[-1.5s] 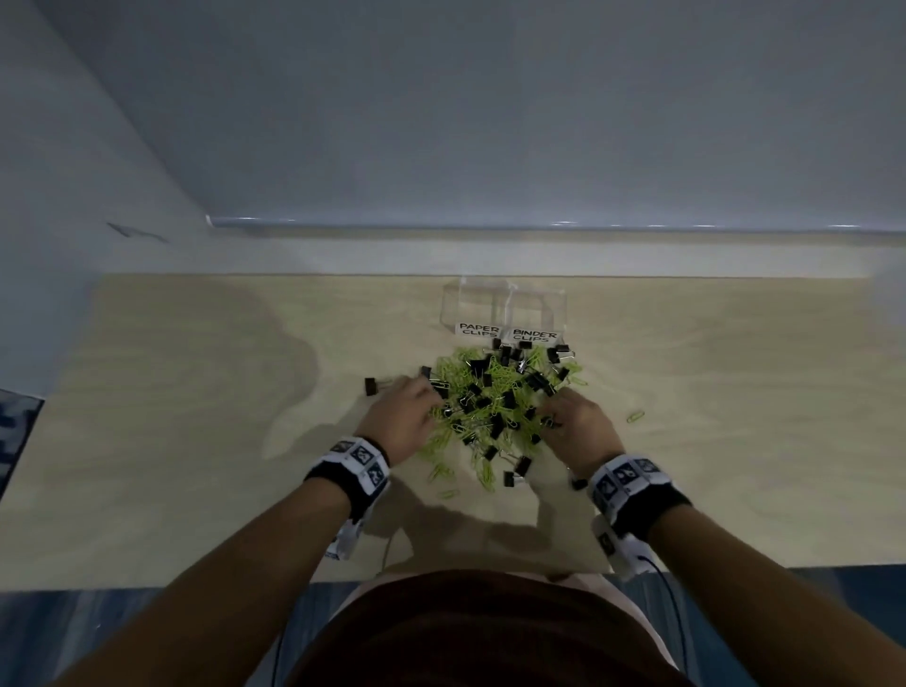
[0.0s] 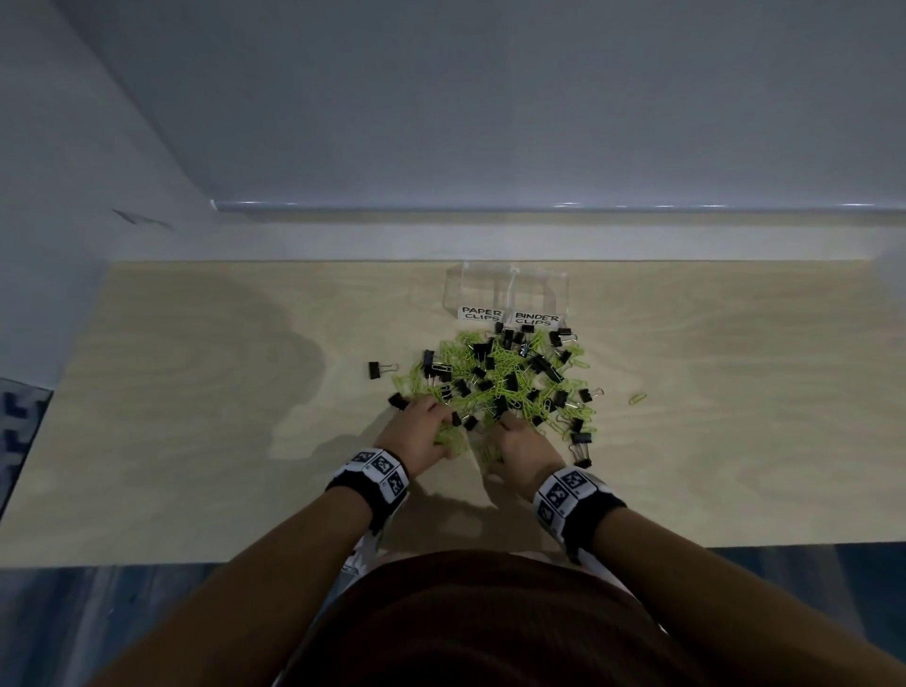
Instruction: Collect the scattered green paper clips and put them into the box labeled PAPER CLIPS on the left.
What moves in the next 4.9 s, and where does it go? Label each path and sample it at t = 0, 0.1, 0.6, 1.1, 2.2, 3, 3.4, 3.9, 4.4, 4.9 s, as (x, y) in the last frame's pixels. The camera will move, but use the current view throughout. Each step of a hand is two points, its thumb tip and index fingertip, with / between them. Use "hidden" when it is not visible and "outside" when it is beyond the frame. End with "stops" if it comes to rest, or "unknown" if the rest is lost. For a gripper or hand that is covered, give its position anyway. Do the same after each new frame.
bunch of green paper clips: hidden (480, 435) (500, 402) hidden (491, 295) (491, 295) (491, 295) (491, 295) (491, 295) hidden
bunch of green paper clips: hidden hidden hidden hidden hidden hidden (495, 407) (487, 408) (512, 397) (514, 266)
left hand: (455, 449)/(449, 418) (456, 440)/(453, 424) (457, 410)/(457, 409) (499, 272)/(496, 273) (425, 379)/(436, 380) (448, 416)/(460, 400) (459, 400)/(470, 380) (476, 416)/(475, 395) (468, 402)/(472, 401) (483, 277)/(478, 280)
right hand: (490, 467)/(487, 432) (483, 453)/(481, 437) (505, 407)/(500, 409) (506, 275)/(504, 273) (565, 410)/(562, 390) (537, 420)/(522, 415) (544, 414)/(535, 401) (497, 422)/(490, 402) (516, 404)/(518, 406) (507, 277)/(509, 280)

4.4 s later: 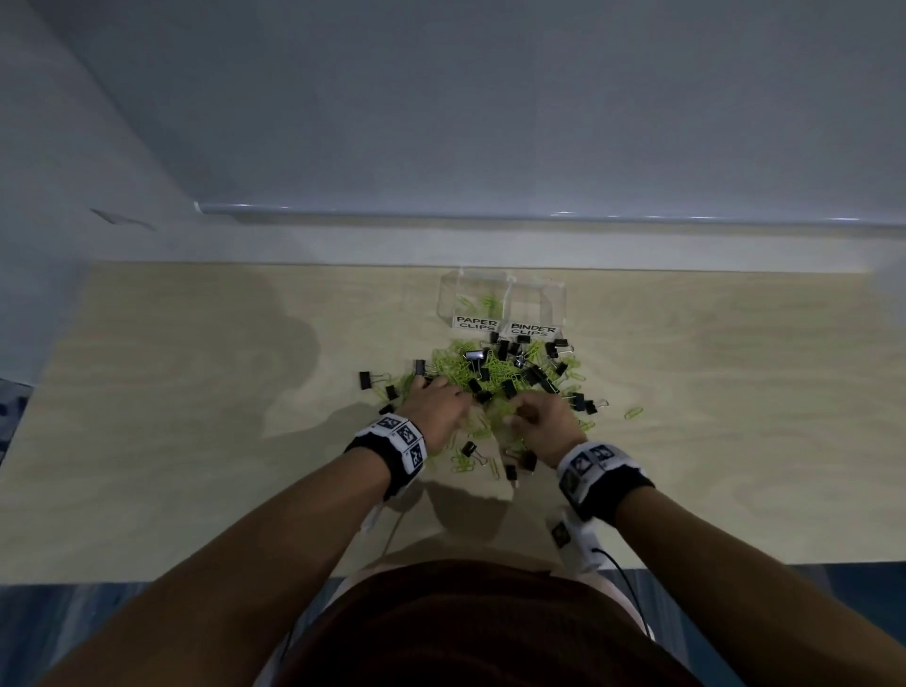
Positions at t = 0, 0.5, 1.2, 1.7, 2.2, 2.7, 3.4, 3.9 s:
black binder clip: hidden hidden hidden hidden (391, 418) (365, 408) stops
bunch of green paper clips: (507, 411) (511, 276) (477, 304) hidden hidden hidden hidden hidden
left hand: (461, 415)/(465, 413) (479, 287)/(474, 290) (453, 409)/(442, 402) (384, 392)/(396, 384) (404, 426)/(397, 410) (349, 424)/(355, 420) (391, 396)/(396, 385) (428, 393)/(426, 371)
right hand: (511, 418)/(512, 421) (504, 288)/(506, 291) (480, 402)/(483, 388) (559, 396)/(552, 389) (421, 411)/(415, 406) (470, 414)/(454, 404) (428, 392)/(433, 367) (451, 397)/(454, 392)

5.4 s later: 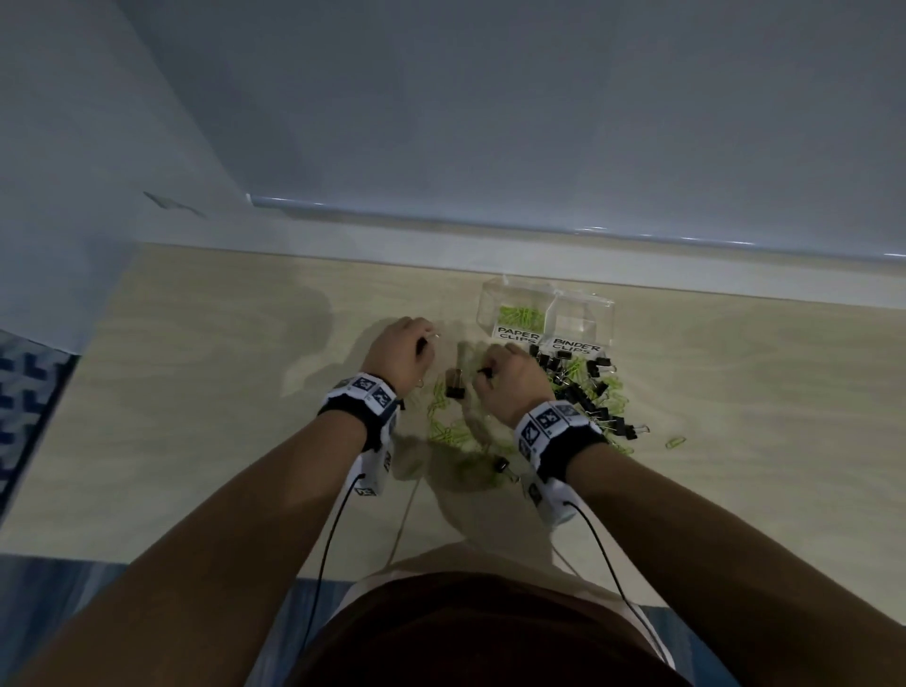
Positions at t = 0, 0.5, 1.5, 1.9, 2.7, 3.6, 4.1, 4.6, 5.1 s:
black binder clip: (422, 344) (399, 335) stops
black binder clip: (486, 373) (467, 335) stops
bunch of green paper clips: hidden (453, 432) (464, 449) (470, 434) (530, 314) (530, 314) hidden hidden hidden
left hand: (431, 344)/(434, 335) (442, 410)/(441, 402) (465, 478)/(454, 413) (465, 439)/(463, 427) (521, 312)/(522, 300) (437, 361)/(428, 364) (459, 379)/(458, 374) (508, 385)/(519, 368) (456, 365)/(461, 349)
right hand: (479, 374)/(485, 370) (470, 398)/(463, 386) (483, 462)/(482, 416) (500, 440)/(474, 422) (543, 294)/(547, 282) (537, 394)/(544, 381) (518, 408)/(520, 398) (531, 409)/(526, 408) (538, 382)/(528, 367)

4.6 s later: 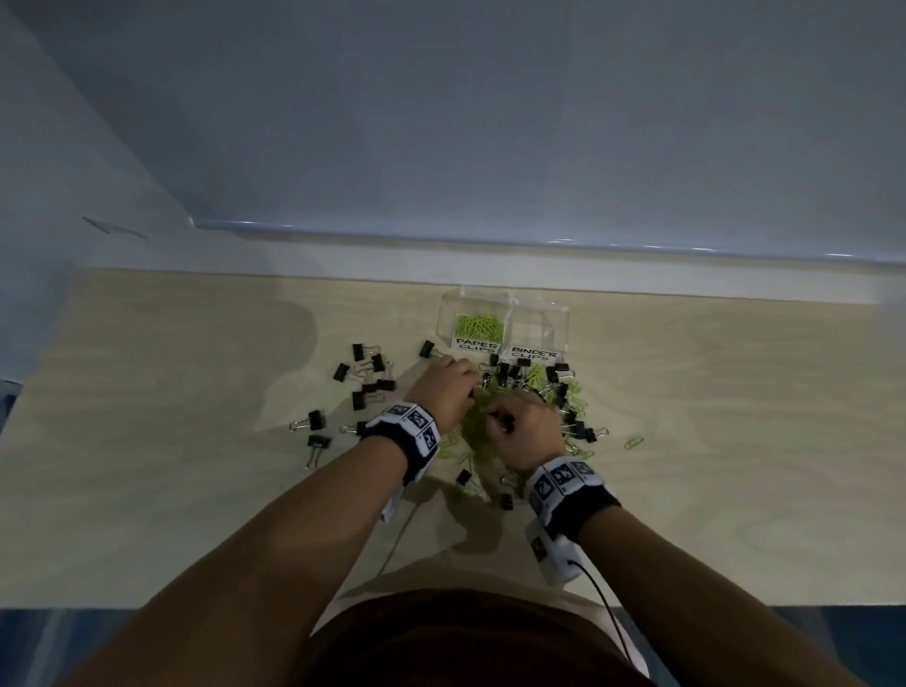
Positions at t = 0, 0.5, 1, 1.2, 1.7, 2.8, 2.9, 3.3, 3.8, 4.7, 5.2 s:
bunch of green paper clips: hidden hidden hidden (447, 443) (461, 437) (483, 326) hidden hidden hidden hidden hidden
bunch of green paper clips: hidden hidden hidden hidden hidden hidden hidden (462, 440) (467, 434) (497, 293) (481, 327)
left hand: (469, 395)/(480, 378) (416, 379)/(422, 362) (417, 407)/(440, 384) (432, 433)/(436, 398) (441, 436)/(441, 435) (474, 345)/(474, 350) (460, 373)/(469, 362) (428, 462)/(441, 411) (451, 439)/(453, 424) (479, 304)/(479, 303) (473, 470)/(475, 453)
right hand: (491, 419)/(486, 418) (497, 391)/(487, 376) (473, 442)/(444, 403) (474, 449)/(463, 415) (482, 439)/(469, 426) (521, 380)/(506, 380) (508, 398)/(489, 392) (490, 444)/(478, 416) (486, 439)/(472, 428) (494, 300)/(504, 300) (516, 383)/(497, 370)

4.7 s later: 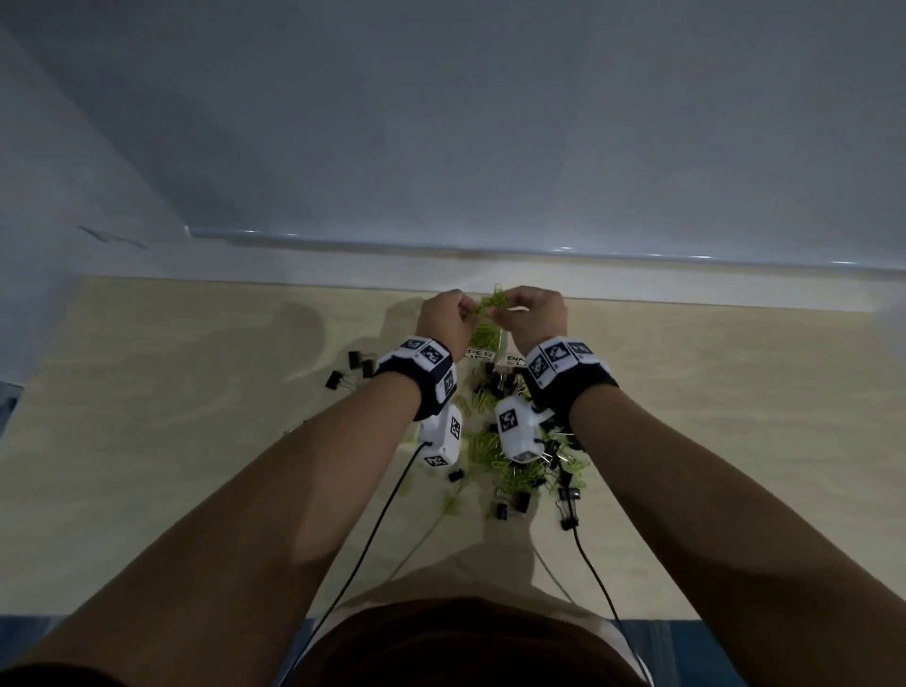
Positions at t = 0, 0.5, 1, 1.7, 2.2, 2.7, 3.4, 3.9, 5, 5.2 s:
black binder clip: hidden hidden hidden hidden hidden (604, 437) (618, 425) stops
black binder clip: hidden hidden hidden hidden hidden hidden (509, 503) (607, 476) (616, 469) (616, 469)
bunch of green paper clips: (491, 302) (475, 335) hidden hidden hidden hidden hidden hidden hidden hidden
left hand: (473, 313)/(473, 312) (466, 480)/(469, 462) (428, 443)/(435, 438) (491, 432)/(510, 427) (457, 413)/(459, 399) (521, 528)/(525, 503) (478, 440)/(489, 429) (517, 465)/(530, 462) (423, 482)/(427, 425) (458, 466)/(465, 422)
right hand: (488, 310)/(497, 310) (511, 392)/(492, 379) (512, 404)/(516, 398) (527, 449)/(510, 431) (541, 439)/(545, 433) (610, 441)/(613, 445) (505, 517)/(508, 499) (601, 485)/(607, 478) (496, 471)/(488, 435) (492, 458)/(469, 429)

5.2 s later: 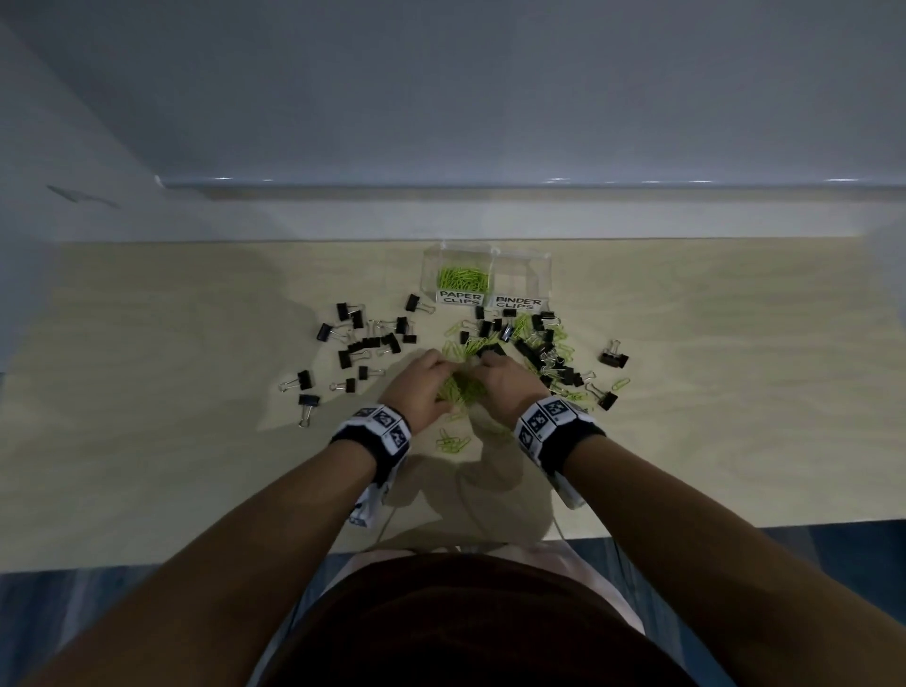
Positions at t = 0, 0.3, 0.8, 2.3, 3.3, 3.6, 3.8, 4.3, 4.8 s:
bunch of green paper clips: (460, 387) (471, 368) (465, 275) (465, 275) hidden hidden hidden hidden hidden
bunch of green paper clips: hidden hidden hidden hidden (470, 383) (470, 383) (467, 381) (472, 381) (472, 265)
left hand: (454, 405)/(458, 364) (454, 382)/(459, 374) (448, 256)/(449, 256) (403, 349)/(409, 336) (410, 347)/(427, 328) (430, 357)/(438, 334) (451, 362)/(458, 338) (454, 383)/(459, 377) (453, 265)/(457, 264)
right hand: (486, 395)/(463, 370) (496, 379)/(485, 378) (476, 256)/(472, 244) (484, 360)/(491, 350) (522, 355)/(522, 351) (518, 377)/(509, 360) (482, 407)/(476, 373) (491, 385)/(482, 376) (482, 260)/(484, 257)

